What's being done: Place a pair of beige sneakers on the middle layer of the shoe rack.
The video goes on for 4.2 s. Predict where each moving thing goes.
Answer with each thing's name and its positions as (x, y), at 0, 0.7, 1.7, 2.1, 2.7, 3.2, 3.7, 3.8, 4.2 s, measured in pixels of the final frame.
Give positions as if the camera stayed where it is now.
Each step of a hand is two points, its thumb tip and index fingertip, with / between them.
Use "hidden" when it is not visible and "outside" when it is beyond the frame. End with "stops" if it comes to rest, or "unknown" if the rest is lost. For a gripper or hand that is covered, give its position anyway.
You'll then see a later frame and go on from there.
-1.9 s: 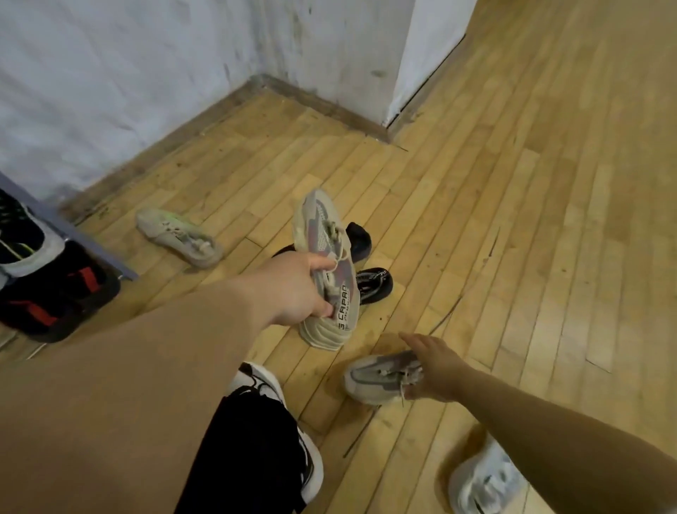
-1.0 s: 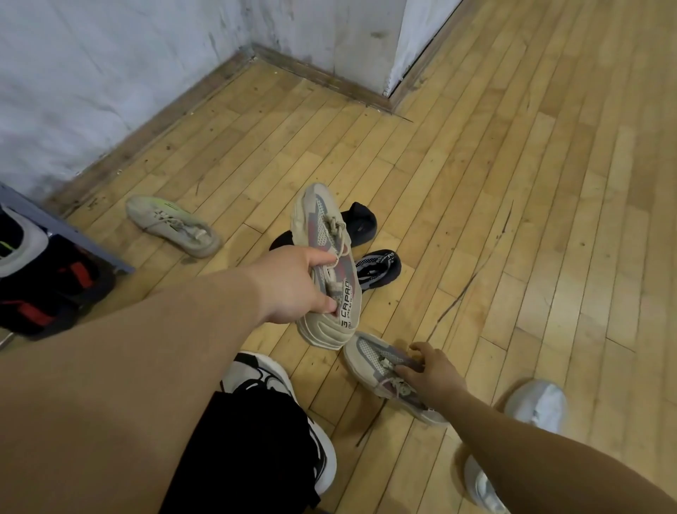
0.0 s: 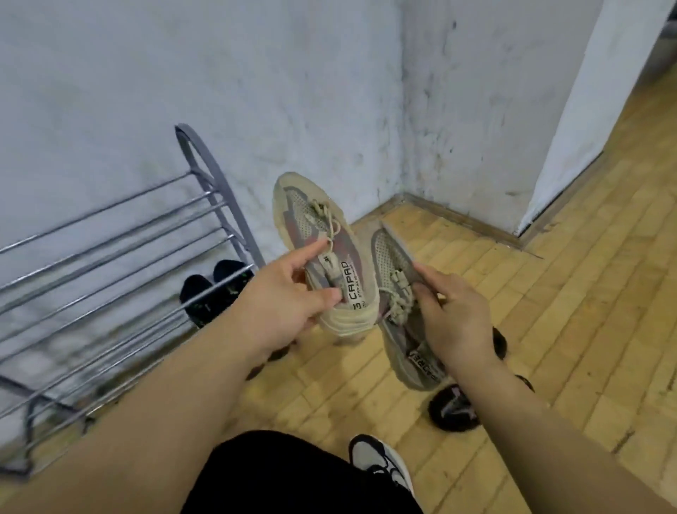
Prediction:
beige sneaker with lettered label: (323, 254) outside (99, 371) (98, 355) (130, 316) (163, 286) (200, 255) (206, 258) (218, 254)
beige sneaker with lettered label: (404, 307) (79, 322) (155, 295) (134, 301) (106, 298) (75, 295) (124, 294) (129, 294) (156, 277)
left hand: (338, 297)/(331, 238) outside (72, 409)/(73, 363) (77, 388)/(73, 348) (103, 327)/(103, 306) (115, 309)/(104, 285) (161, 327)/(136, 295) (163, 327)/(137, 294) (185, 305)/(158, 276)
right hand: (419, 286)/(413, 263) (75, 275)/(55, 258) (152, 273)/(154, 267) (143, 288)/(151, 272) (112, 385)/(98, 311) (143, 327)/(121, 271) (186, 288)/(196, 243) (201, 292)/(206, 251) (226, 284)/(227, 248)

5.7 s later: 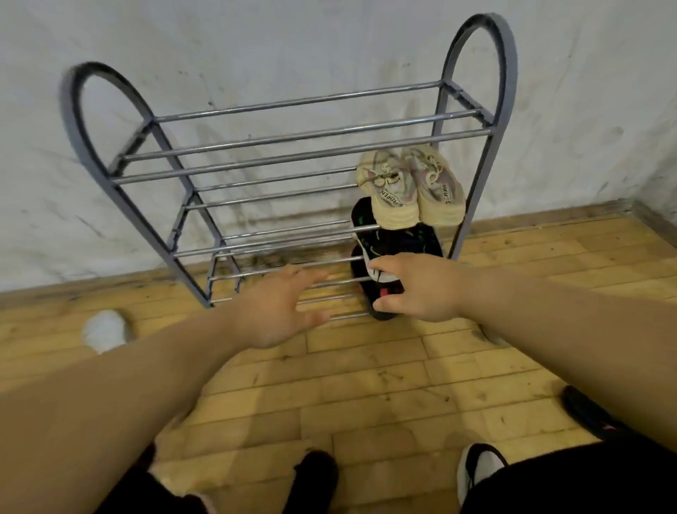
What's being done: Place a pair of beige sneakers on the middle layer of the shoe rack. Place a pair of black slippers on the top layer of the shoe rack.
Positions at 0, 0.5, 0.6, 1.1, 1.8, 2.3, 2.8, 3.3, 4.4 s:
black slipper shoe with orange marks: (312, 483) (312, 483) (312, 483) outside (73, 423) outside outside outside (570, 334)
left hand: (331, 313)/(328, 266) (173, 440)/(201, 377) (174, 448)/(197, 391) (205, 477)/(206, 442) (67, 452)/(31, 434) outside outside outside (555, 309)/(565, 275)
right hand: (372, 300)/(365, 257) (314, 489)/(289, 435) (317, 504)/(281, 456) (303, 502)/(276, 473) (84, 430)/(80, 370) outside outside outside (603, 429)/(642, 413)

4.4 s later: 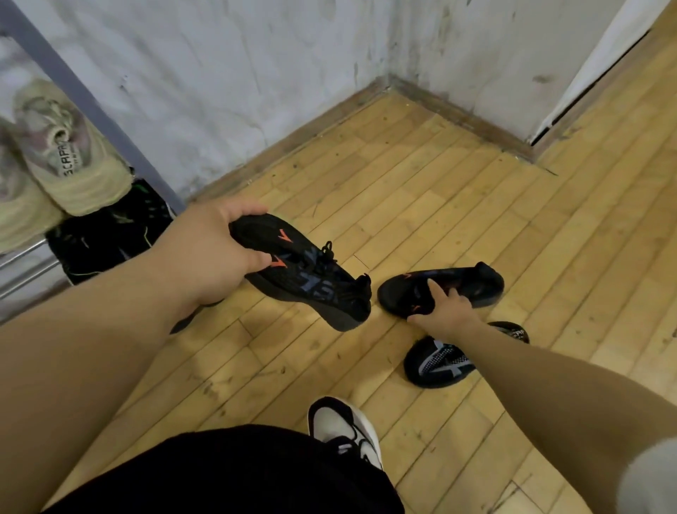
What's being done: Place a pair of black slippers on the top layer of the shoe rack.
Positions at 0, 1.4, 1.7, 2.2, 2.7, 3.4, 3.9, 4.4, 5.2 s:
black slipper shoe with orange marks: (301, 272) (307, 273) (184, 264) hidden outside hidden hidden outside outside
black slipper shoe with orange marks: (440, 289) (386, 254) (286, 127) hidden outside outside outside outside outside
left hand: (270, 254)/(270, 205) (277, 253)/(277, 198) (143, 248)/(141, 154) unknown
right hand: (409, 314)/(434, 279) (395, 278)/(409, 232) (304, 182)/(329, 72) unknown

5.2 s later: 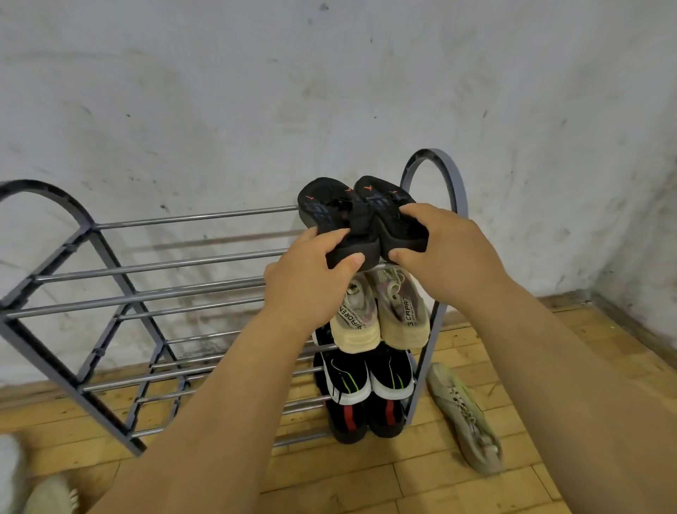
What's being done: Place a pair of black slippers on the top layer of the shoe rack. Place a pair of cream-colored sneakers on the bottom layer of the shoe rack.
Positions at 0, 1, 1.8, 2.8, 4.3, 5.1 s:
black slipper shoe with orange marks: (389, 215) (402, 223) stops
cream sneaker with green accent: (464, 418) (464, 418) (466, 450) outside outside (240, 403)
cream sneaker with green accent: (53, 496) (53, 496) (53, 496) (53, 496) outside (195, 407)
left hand: (360, 251)/(350, 226) (436, 383)/(425, 358) (385, 508)/(371, 460) outside outside (197, 459)/(177, 430)
right hand: (390, 248)/(402, 201) (495, 331)/(509, 319) (470, 479)/(486, 454) unknown

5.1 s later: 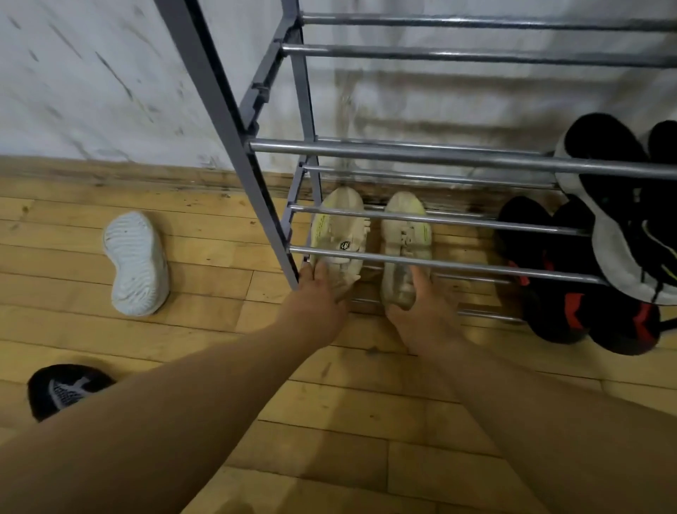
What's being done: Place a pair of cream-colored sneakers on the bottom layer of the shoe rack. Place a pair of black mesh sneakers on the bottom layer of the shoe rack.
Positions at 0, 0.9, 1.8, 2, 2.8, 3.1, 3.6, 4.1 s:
cream sneaker with green accent: (406, 249) (386, 270) stops
black mesh sneaker with gray pattern: (68, 390) (68, 390) (95, 394) (139, 384) hidden hidden hidden outside
left hand: (348, 298)/(322, 259) (246, 383)/(211, 339) (148, 434)/(122, 403) (168, 442)/(139, 398) unknown
right hand: (387, 302)/(411, 263) (300, 379)/(323, 328) (136, 451)/(152, 398) (169, 442)/(177, 386) unknown

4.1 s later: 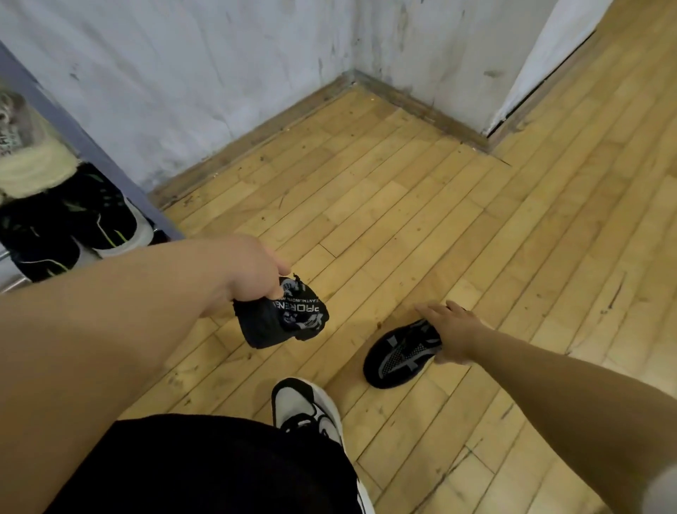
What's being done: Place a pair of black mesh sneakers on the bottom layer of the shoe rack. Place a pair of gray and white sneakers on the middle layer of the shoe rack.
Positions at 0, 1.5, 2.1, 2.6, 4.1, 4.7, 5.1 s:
black mesh sneaker with gray pattern: (281, 312) hidden outside outside outside stops
black mesh sneaker with gray pattern: (405, 352) hidden outside outside outside hidden hidden

